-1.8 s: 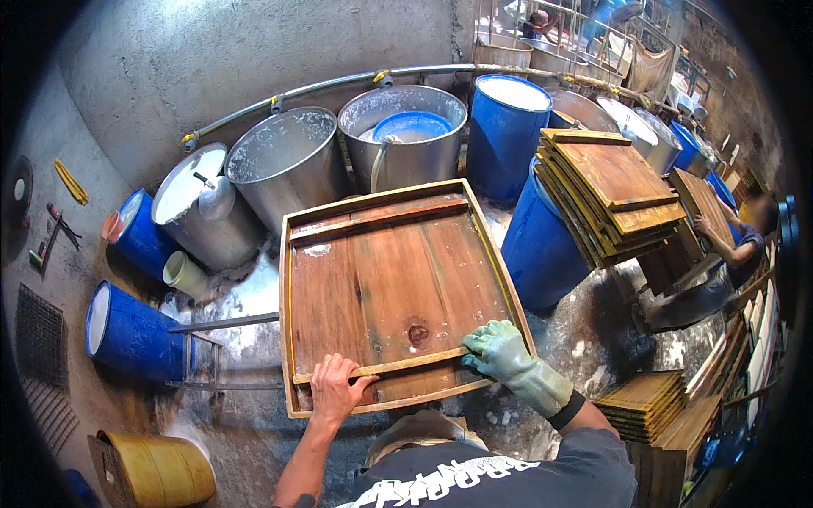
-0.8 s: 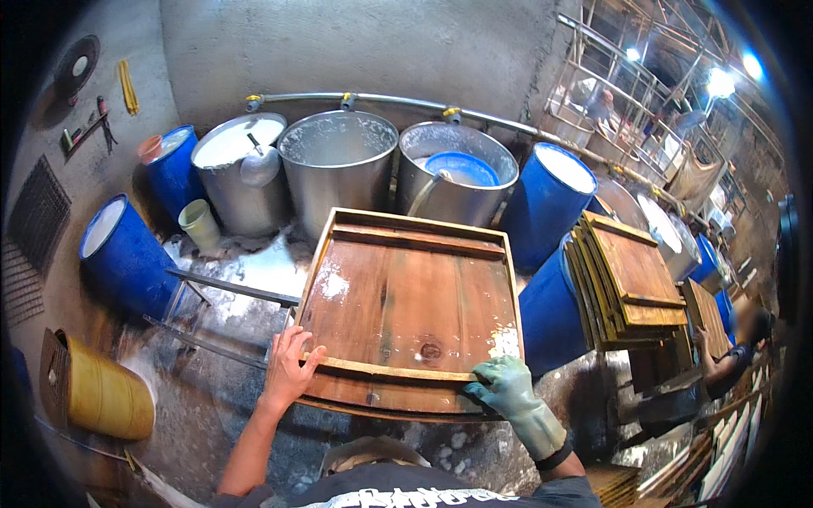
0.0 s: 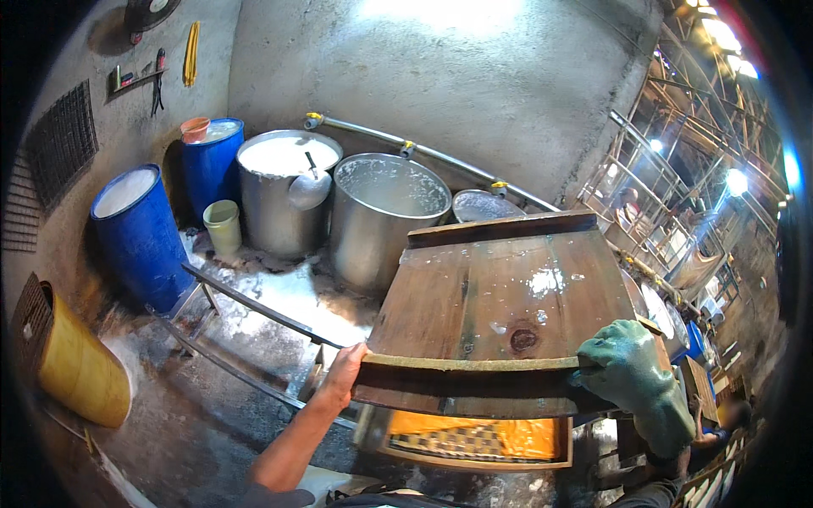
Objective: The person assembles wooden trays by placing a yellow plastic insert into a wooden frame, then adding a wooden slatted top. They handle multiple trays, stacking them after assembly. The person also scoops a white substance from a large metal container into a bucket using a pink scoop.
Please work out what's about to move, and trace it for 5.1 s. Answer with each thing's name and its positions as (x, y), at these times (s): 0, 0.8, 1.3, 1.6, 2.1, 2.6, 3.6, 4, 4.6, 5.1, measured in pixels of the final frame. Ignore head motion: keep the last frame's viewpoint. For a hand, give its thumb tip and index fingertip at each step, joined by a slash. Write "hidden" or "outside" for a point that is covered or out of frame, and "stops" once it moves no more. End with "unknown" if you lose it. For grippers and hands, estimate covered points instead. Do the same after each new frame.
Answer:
reddish wooden lid with two battens: (493, 305) (280, 327) (257, 339) stops
yellow liner cloth: (502, 434) (502, 434) (502, 434) (502, 434) (502, 434) (502, 434) (476, 345) (557, 372) (559, 390) (571, 384)
left hand: (362, 346)/(370, 358) (227, 327)/(228, 338) (198, 347)/(192, 346) (228, 384)/(224, 385) (303, 350)/(303, 346) (450, 417)/(456, 394) (362, 318)/(369, 316) (296, 443)/(303, 449) (370, 325)/(366, 313) (379, 257)/(373, 258)
right hand: (578, 378)/(590, 365) (300, 346)/(310, 345) (263, 391)/(265, 390) (272, 363)/(273, 361) (416, 358)/(416, 349) (511, 425)/(505, 416) (521, 365)/(518, 360) (588, 368)/(585, 361) (562, 431)/(569, 423) (557, 433)/(569, 423)

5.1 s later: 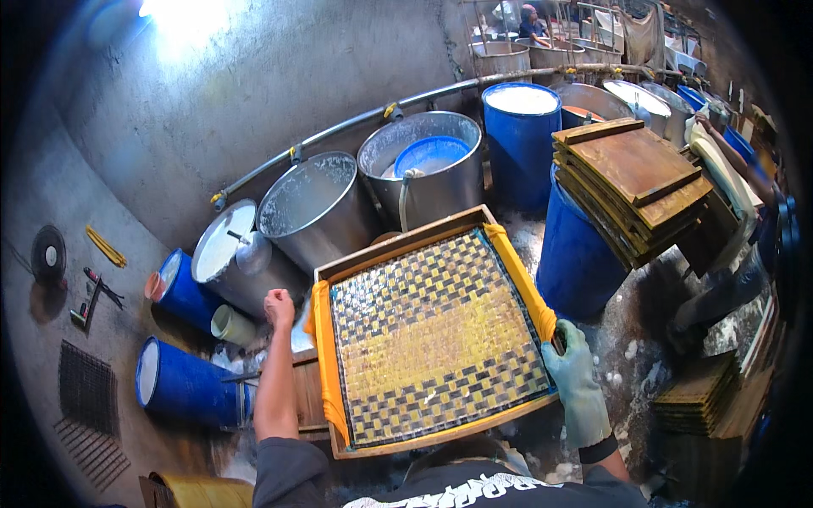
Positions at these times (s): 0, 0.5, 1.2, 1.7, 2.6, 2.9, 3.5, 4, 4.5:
yellow and black checkered woven mat: (429, 337) (429, 337) (432, 335) (419, 302) (296, 399) stops
yellow liner cloth: (523, 286) (530, 283) (524, 286) (333, 368) (333, 368) (333, 368) (431, 344) (434, 343) (394, 409)
left hand: (287, 289)/(286, 291) (346, 280)/(337, 278) (345, 288)/(346, 293) (308, 301)/(319, 300) (195, 370)/(188, 367) (219, 364)/(220, 357) (339, 327)/(334, 311) (349, 342)/(340, 329) (303, 423)/(298, 420)
right hand: (549, 347)/(562, 324) (550, 345)/(564, 327) (553, 344)/(565, 327) (543, 280)/(556, 262) (317, 346)/(318, 337) (371, 299)/(373, 291) (502, 246)/(495, 234) (525, 271)/(523, 259) (687, 311)/(686, 307)

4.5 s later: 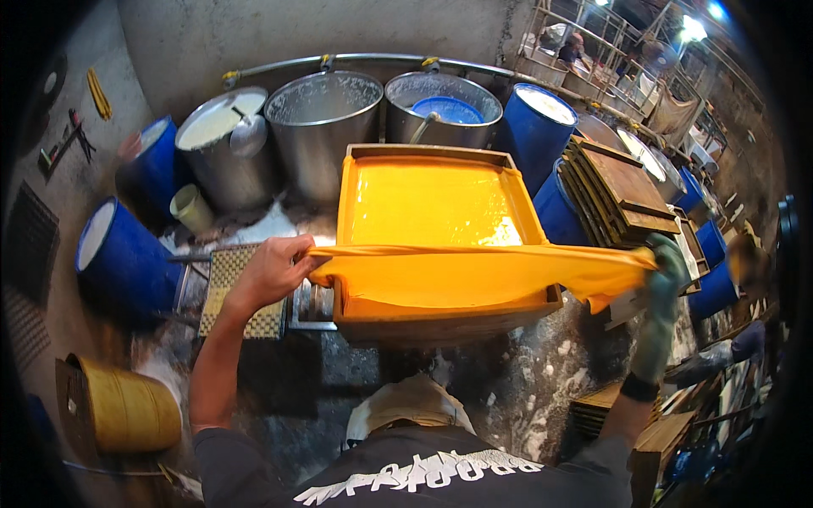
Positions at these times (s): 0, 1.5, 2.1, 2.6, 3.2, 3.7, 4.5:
yellow liner cloth: (438, 248) (448, 224) (453, 202) (490, 115) (424, 236) (421, 248) (455, 247)
left hand: (316, 262)/(306, 261) (326, 238)/(321, 244) (306, 179)/(304, 180) (297, 57)/(295, 58) (306, 205)/(306, 218) (310, 241)/(317, 245) (265, 305)/(263, 305)
right hand: (648, 256)/(649, 250) (536, 241)/(533, 235) (539, 238)/(537, 232) (570, 78)/(570, 74) (511, 180)/(508, 176) (520, 232)/(516, 223) (572, 241)/(569, 237)

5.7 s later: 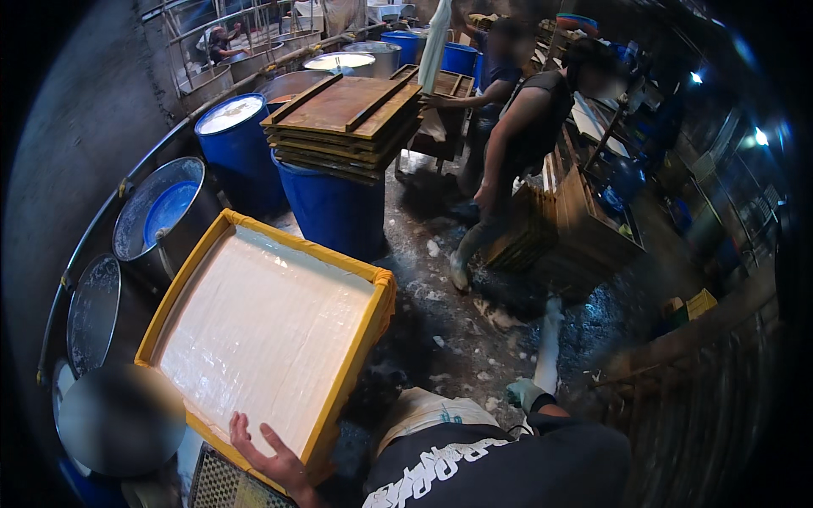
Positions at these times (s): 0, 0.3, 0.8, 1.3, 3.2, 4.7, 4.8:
orange-stained wooden board with two battens: (346, 104) (346, 104) (346, 104) (346, 104) (385, 161) (242, 324) (240, 323)
left hand: (261, 428)/(243, 419) (289, 398)/(274, 386) (303, 355)/(288, 344) (338, 281)/(324, 267) (297, 186)/(298, 204) (223, 466)/(243, 468) (222, 468)/(240, 466)
right hand: (506, 383)/(506, 387) (503, 364)/(504, 365) (538, 233)/(558, 229) (466, 208)/(474, 200) (463, 167)/(459, 175) (311, 249)/(314, 254) (309, 249)/(312, 254)

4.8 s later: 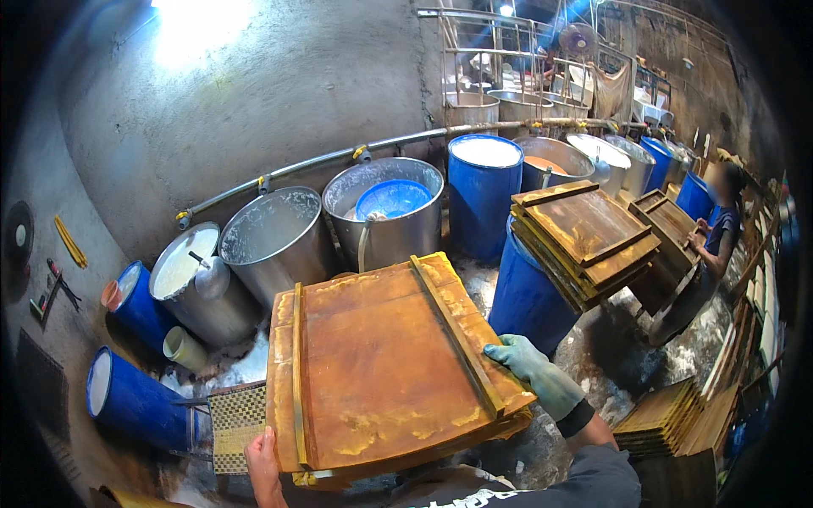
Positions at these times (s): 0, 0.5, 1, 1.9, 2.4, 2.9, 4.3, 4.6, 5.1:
yellow liner cloth: (394, 470) (394, 470) (394, 470) (394, 470) (394, 470) (394, 470) (464, 341) (469, 300) (473, 313)
orange-stained wooden board with two battens: (385, 359) (383, 370) (381, 365) (386, 364) (387, 361) (390, 361) (468, 350) stops
left hand: (267, 428)/(281, 437) (306, 425)/(292, 415) (373, 417)/(363, 387) (361, 375)/(350, 343) (358, 364)/(351, 331) (360, 349)/(353, 323) (457, 287)/(452, 286) (434, 236)/(432, 236) (444, 278)/(440, 265)
right hand: (486, 348)/(485, 351) (479, 376)/(482, 362) (430, 376)/(421, 358) (410, 342)/(401, 322) (402, 324)/(397, 303) (415, 316)/(413, 305) (497, 422)/(492, 407) (510, 412)/(507, 405) (517, 405)/(517, 398)

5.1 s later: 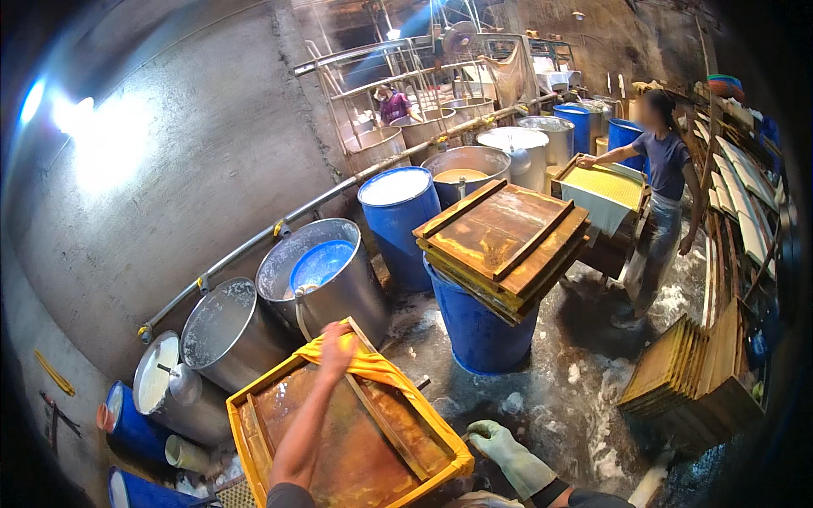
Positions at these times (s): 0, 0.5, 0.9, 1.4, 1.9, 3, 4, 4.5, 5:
yellow liner cloth: (375, 375) (369, 376) (370, 417) (350, 413) (314, 443) (459, 411) (423, 485) (432, 503) (425, 470)
square wooden tray with slatted bottom: (340, 432) (340, 432) (340, 432) (325, 442) (300, 461) (362, 434) (343, 463) stops
orange-stained wooden board with two battens: (340, 438) (340, 438) (340, 438) (275, 452) (237, 465) hidden hidden hidden hidden
left hand: (354, 342)/(347, 331) (453, 431)/(443, 420) (393, 477)/(379, 478) (278, 493)/(286, 492) (251, 500)/(258, 498) outside outside outside outside
right hand: (471, 437)/(469, 431) (511, 432)/(513, 423) (494, 411)/(495, 399) (386, 403)/(409, 377) (361, 441)/(389, 413) (473, 482)/(479, 473) (469, 501)/(469, 466) (545, 484)/(538, 484) (452, 504)/(443, 492)

